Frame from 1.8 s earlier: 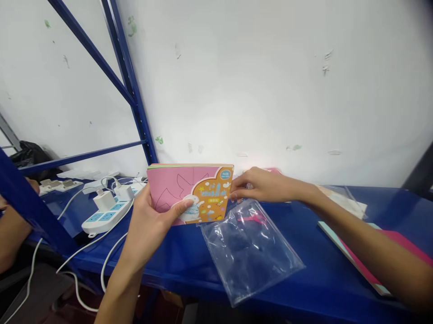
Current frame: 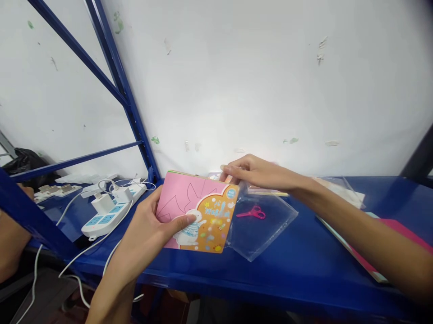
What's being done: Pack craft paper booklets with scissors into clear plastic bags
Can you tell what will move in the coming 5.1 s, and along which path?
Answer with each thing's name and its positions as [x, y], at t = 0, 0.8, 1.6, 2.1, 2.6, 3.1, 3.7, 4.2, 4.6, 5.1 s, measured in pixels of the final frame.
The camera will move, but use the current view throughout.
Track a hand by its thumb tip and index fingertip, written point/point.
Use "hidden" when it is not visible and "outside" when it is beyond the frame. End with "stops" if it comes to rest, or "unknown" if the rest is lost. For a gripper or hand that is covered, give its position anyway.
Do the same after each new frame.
light pink craft paper booklet: [196, 212] [199, 201] [238, 170] [237, 205] [236, 217] [235, 217] [235, 217] [227, 218] stops
clear plastic bag: [258, 219] [233, 210] [234, 199] [237, 203] [236, 213] [235, 214] [235, 214] [227, 216] stops
pink scissors: [252, 213] [252, 213] [252, 213] [252, 213] hidden hidden hidden [260, 220] [257, 215] [262, 167]
left hand: [195, 215]/[187, 193] [197, 203]/[186, 189] [220, 198]/[215, 185] [225, 203]/[220, 194] [219, 199]/[217, 196] [207, 189]/[217, 192] [218, 198]/[215, 190] [208, 193]/[206, 196] [206, 190]/[204, 192] [211, 195]/[205, 191]
right hand: [221, 173]/[221, 188] [219, 207]/[228, 207] [250, 183]/[240, 181] [252, 186]/[244, 182] [251, 188]/[240, 196] [252, 183]/[253, 204] [259, 180]/[246, 196] [253, 211]/[259, 214] [255, 225]/[261, 217] [263, 173]/[259, 170]

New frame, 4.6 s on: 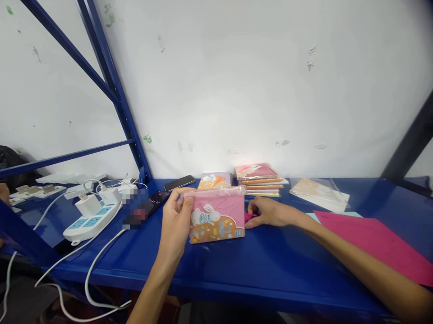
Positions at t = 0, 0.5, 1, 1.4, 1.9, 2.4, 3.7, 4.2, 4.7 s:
light pink craft paper booklet: [216, 217] [217, 218] [216, 220] [216, 219] [216, 218] [216, 219] [218, 222] [231, 245] [232, 245]
clear plastic bag: [216, 215] [217, 216] [215, 217] [216, 217] [216, 216] [216, 217] [218, 220] [231, 244] [232, 245]
pink scissors: [249, 216] [253, 169] [229, 195] [223, 184] [216, 187] [211, 225] [214, 228] [226, 244] [227, 244]
left hand: [197, 192]/[195, 193] [202, 197]/[197, 192] [203, 201]/[196, 192] [204, 202]/[196, 191] [205, 203]/[197, 190] [205, 202]/[197, 191] [199, 200]/[199, 194] [209, 218]/[213, 217] [204, 216]/[211, 213]
right hand: [247, 226]/[253, 218] [255, 174]/[251, 172] [241, 195]/[237, 198] [231, 175]/[221, 174] [226, 178]/[211, 175] [215, 198]/[211, 196] [233, 193]/[225, 183] [242, 209]/[237, 213] [249, 210]/[242, 212]

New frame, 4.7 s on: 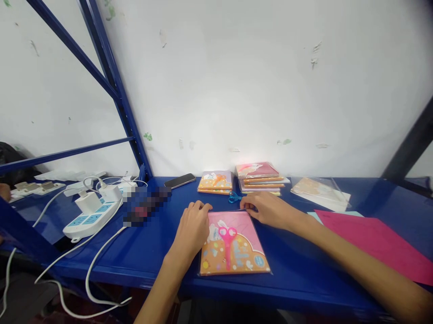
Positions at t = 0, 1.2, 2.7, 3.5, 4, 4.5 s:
light pink craft paper booklet: [233, 243] [234, 245] [233, 244] [214, 224] [221, 179] [221, 179]
clear plastic bag: [233, 243] [234, 245] [233, 244] [214, 223] [221, 179] [221, 179]
pink scissors: [228, 242] [227, 244] [228, 242] [210, 223] [221, 177] [221, 177]
magenta craft paper stack: [372, 243] [372, 243] [372, 243] [372, 243] [372, 243] [349, 253]
left hand: [204, 213]/[212, 211] [223, 222]/[229, 221] [217, 217]/[219, 214] [195, 197]/[194, 190] [175, 187]/[178, 184] [254, 242]/[260, 257]
right hand: [250, 209]/[243, 210] [250, 215]/[238, 216] [255, 203]/[269, 225] [233, 222]/[233, 224] [238, 172]/[240, 172] unknown

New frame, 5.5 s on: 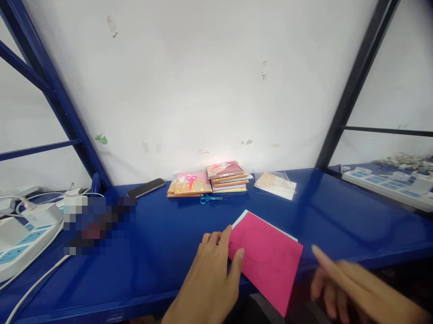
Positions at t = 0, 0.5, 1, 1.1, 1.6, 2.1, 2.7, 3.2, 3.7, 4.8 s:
magenta craft paper stack: [265, 257] [257, 239] [248, 221] [237, 214] [231, 221] [233, 226] [238, 229] [235, 226] [234, 224] [225, 220]
clear plastic bag: [276, 184] [276, 184] [276, 184] [276, 184] [276, 184] [276, 184] [278, 184] [331, 195] [341, 197] [341, 197]
orange rabbit cover sleeve: [275, 184] [275, 184] [275, 184] [275, 184] [275, 184] [275, 184] [275, 184] [275, 184] [270, 184] [272, 213]
left hand: [243, 251]/[234, 228] [252, 262]/[258, 261] [220, 219]/[223, 207] [215, 216]/[215, 205] [220, 220]/[218, 212] [229, 223]/[220, 211] [233, 225]/[223, 218] [231, 228]/[227, 220] [231, 225]/[226, 216] [222, 220]/[217, 211]

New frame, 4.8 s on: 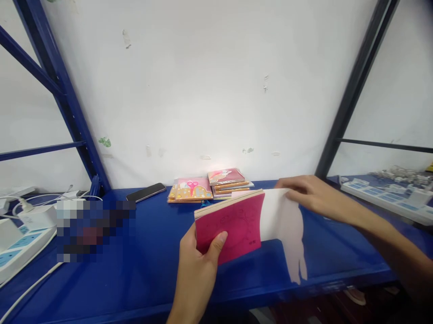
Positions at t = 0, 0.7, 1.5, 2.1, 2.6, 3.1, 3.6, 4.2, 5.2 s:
magenta craft paper stack: [230, 227] [237, 233] [239, 234] [238, 231] [203, 216] [181, 211] [188, 225] [179, 231] [180, 235]
clear plastic bag: [345, 207] [345, 207] [345, 207] [318, 217] [289, 258] [233, 239] [232, 258] [234, 253] [237, 259]
orange rabbit cover sleeve: hidden [264, 234] [264, 235] [265, 231] [230, 218] [199, 211] [199, 229] [190, 235] [192, 241]
left hand: [227, 227]/[222, 217] [235, 232]/[228, 222] [245, 239]/[232, 223] [245, 237]/[235, 229] [217, 217]/[200, 203] [188, 213]/[177, 206] [194, 220]/[184, 212] [186, 224]/[176, 218] [187, 227]/[178, 218]
right hand: [282, 193]/[278, 202] [262, 242]/[249, 229] [259, 249]/[249, 232] [337, 214]/[334, 207] [265, 204]/[258, 196] [224, 225]/[232, 220] [238, 275]/[216, 256] [222, 251]/[217, 242] [218, 245]/[210, 244]

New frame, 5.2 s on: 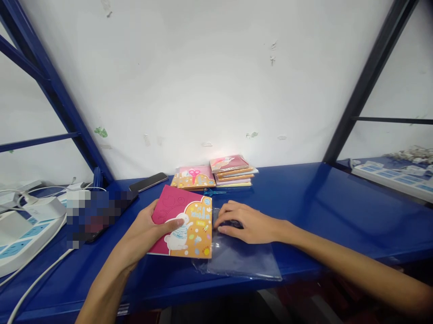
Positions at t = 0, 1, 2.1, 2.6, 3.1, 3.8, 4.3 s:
magenta craft paper stack: [181, 223] [182, 228] [205, 235] [203, 198] [205, 199] [194, 218] [201, 219]
clear plastic bag: [242, 248] [242, 249] [254, 249] [234, 222] [207, 198] [195, 215] [198, 216]
orange rabbit cover sleeve: [193, 229] [193, 234] [217, 244] [214, 215] [209, 212] [192, 228] [200, 230]
blue scissors: [213, 193] [213, 193] [213, 193] hidden hidden hidden [231, 160]
left hand: [188, 216]/[179, 207] [187, 224]/[182, 210] [213, 225]/[206, 209] [159, 185]/[188, 185] [195, 196]/[188, 182] [171, 191]/[173, 192] [187, 194]/[183, 194]
right hand: [221, 232]/[213, 231] [215, 213]/[213, 214] [226, 201]/[235, 223] [234, 187]/[224, 187] [225, 179]/[219, 175] [221, 197]/[215, 196] [233, 171]/[232, 170]

